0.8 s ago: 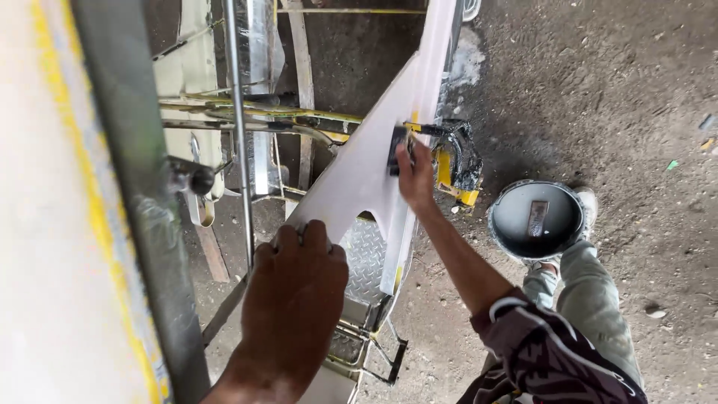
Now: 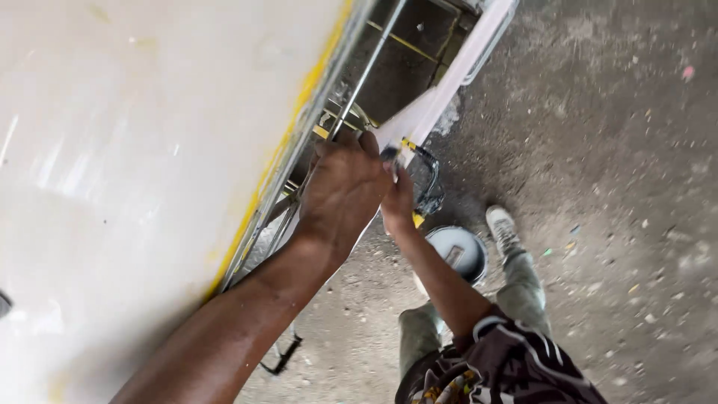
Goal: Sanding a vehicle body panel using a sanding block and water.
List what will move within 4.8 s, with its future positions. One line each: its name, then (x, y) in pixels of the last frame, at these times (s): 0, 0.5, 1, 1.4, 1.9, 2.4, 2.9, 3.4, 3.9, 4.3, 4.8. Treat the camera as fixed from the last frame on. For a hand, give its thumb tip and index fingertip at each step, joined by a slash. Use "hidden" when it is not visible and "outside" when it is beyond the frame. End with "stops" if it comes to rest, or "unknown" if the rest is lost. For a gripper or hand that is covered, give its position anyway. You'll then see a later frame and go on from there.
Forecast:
black sanding block: (390, 157) (447, 176) (449, 269) (487, 305) (526, 211) (438, 213) (376, 186) (374, 187) (373, 186) (364, 212) (347, 238)
crumpled white rag: hidden (416, 230) (480, 304) (531, 328) (590, 231) (531, 153) (381, 193) (370, 164) (365, 169) (363, 170) (352, 166)
left hand: (346, 171)/(335, 172) (407, 223)/(397, 216) (470, 298)/(456, 278) (493, 319)/(489, 300) (539, 232)/(533, 214) (439, 203)/(440, 203) (366, 177)/(379, 188) (368, 181)/(376, 190) (373, 185)/(377, 199) (366, 213)/(366, 225) (346, 239)/(346, 234)
right hand: (393, 167)/(386, 172) (460, 153)/(436, 166) (448, 247)/(443, 251) (477, 286)/(485, 291) (576, 238)/(540, 217) (533, 159)/(491, 162) (393, 205)/(375, 204) (361, 176)/(369, 178) (366, 183)/(371, 186) (358, 182)/(371, 185) (351, 184)/(363, 187)

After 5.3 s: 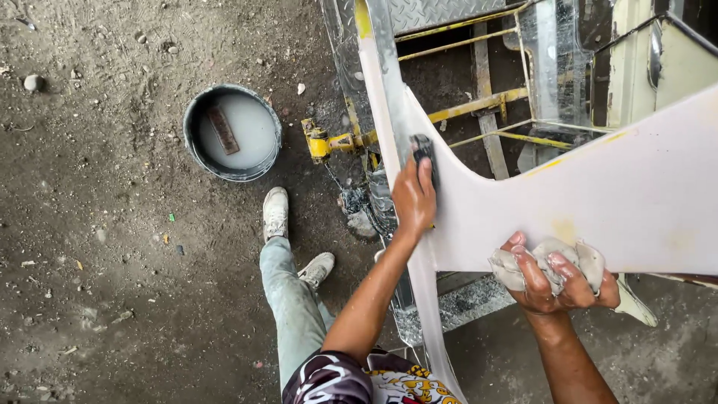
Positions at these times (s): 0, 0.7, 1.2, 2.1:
black sanding block: (424, 159) (430, 165) (467, 216) (417, 184)
left hand: (424, 152)/(420, 153) (433, 176)/(420, 153) (479, 237)/(468, 209) (427, 200)/(415, 181)
right hand: (526, 229)/(525, 244) (509, 227)/(508, 246) (521, 242)/(521, 264) (518, 247)/(517, 264)

